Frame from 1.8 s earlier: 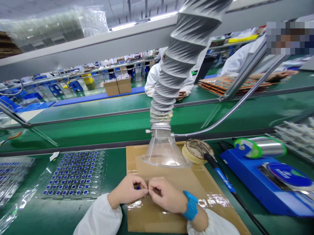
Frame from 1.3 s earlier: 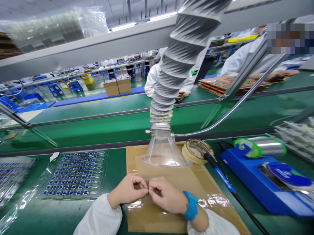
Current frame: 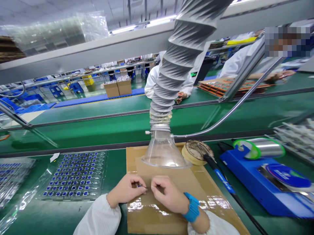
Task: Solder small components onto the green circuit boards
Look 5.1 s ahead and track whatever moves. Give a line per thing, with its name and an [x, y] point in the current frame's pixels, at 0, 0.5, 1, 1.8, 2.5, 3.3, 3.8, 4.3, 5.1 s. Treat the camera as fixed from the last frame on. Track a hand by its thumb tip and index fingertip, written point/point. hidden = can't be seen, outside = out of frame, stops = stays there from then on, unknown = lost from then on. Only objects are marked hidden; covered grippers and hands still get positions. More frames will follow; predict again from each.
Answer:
small blue component with wire leads: [139, 186] [139, 187] [139, 185] [140, 184] [144, 183] [144, 184] [143, 192] [142, 192] [138, 174]
left hand: [146, 191]/[146, 193] [146, 192]/[146, 194] [145, 191]/[147, 192] [145, 185]/[147, 184] [146, 184]/[148, 182] [146, 184]/[149, 183] [152, 197]/[148, 198] [150, 198]/[148, 201] [129, 161]/[129, 162]
right hand: [153, 188]/[157, 194] [153, 189]/[158, 195] [152, 189]/[158, 194] [154, 185]/[158, 192] [155, 183]/[159, 190] [155, 185]/[161, 193] [151, 194]/[157, 200] [152, 197]/[158, 201] [154, 176]/[159, 184]

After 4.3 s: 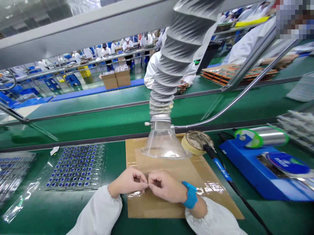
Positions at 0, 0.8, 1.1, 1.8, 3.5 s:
small blue component with wire leads: [141, 181] [137, 164] stops
left hand: [149, 187]/[147, 189] [128, 153]/[128, 153] [129, 156]/[131, 159] [130, 162]/[130, 167] [131, 232]/[134, 222]
right hand: [151, 186]/[157, 189] [153, 167]/[158, 174] [150, 168]/[155, 175] [152, 168]/[162, 174] [145, 178]/[150, 184]

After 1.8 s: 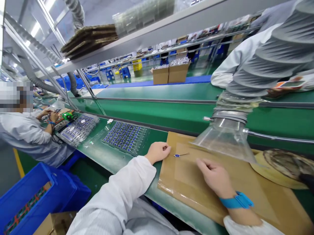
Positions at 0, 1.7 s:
left hand: [170, 148]/[168, 153] [156, 197]/[159, 193]
right hand: [197, 159]/[208, 171] [181, 168]/[186, 176]

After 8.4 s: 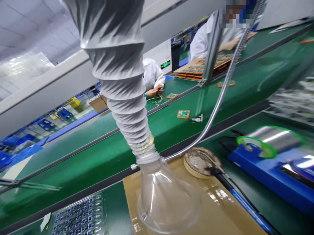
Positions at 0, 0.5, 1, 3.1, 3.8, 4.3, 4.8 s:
small blue component with wire leads: hidden [146, 216] [146, 216] hidden hidden [160, 233] [162, 232]
blue and black soldering iron: [238, 196] [238, 196] [238, 196] outside outside outside outside
green circuit board in orange housing: [184, 114] [184, 114] [184, 114] [132, 169] outside [182, 233] [182, 231]

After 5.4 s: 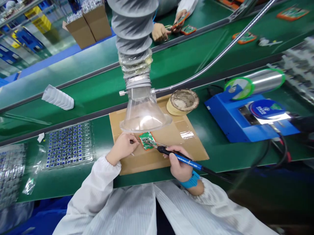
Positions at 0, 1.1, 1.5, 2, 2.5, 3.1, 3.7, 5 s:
blue and black soldering iron: [178, 156] [174, 162] [172, 163] [185, 156] [185, 151] [184, 151] [180, 153] [194, 144]
green circuit board in orange housing: [148, 140] [148, 140] [148, 140] [148, 140] [148, 140] [71, 89] stops
left hand: [137, 143]/[139, 147] [137, 143]/[140, 148] [137, 143]/[140, 148] [137, 143]/[140, 148] [137, 145]/[136, 147] [104, 108]/[101, 105] [79, 145]/[82, 147] [115, 97]/[115, 104]
right hand: [168, 153]/[166, 151] [161, 156]/[161, 153] [161, 157]/[159, 154] [176, 152]/[173, 150] [179, 148]/[175, 146] [180, 148]/[175, 147] [175, 149]/[175, 151] [187, 140]/[182, 139]

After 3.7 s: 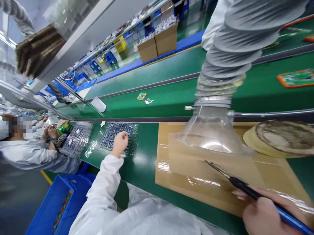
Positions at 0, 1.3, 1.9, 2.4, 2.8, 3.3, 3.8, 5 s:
blue and black soldering iron: [262, 201] [300, 203] [303, 203] [306, 204] [268, 195] [220, 186] [247, 202] [245, 206]
green circuit board in orange housing: [298, 78] [298, 78] [267, 70] [188, 106] [207, 167] [201, 165] [205, 166] [205, 166]
small white plastic part: outside outside outside [194, 115] [188, 177] stops
small blue component with wire leads: [125, 136] hidden hidden hidden hidden [181, 165] [183, 161] [185, 159]
left hand: [129, 137]/[130, 139] [177, 106]/[173, 112] [241, 95]/[256, 87] [178, 118]/[171, 121] [175, 162]/[181, 157] [188, 165]/[183, 168] [189, 163]/[188, 168] [189, 161]/[188, 166]
right hand: [252, 191]/[251, 193] [284, 190]/[271, 185] unknown

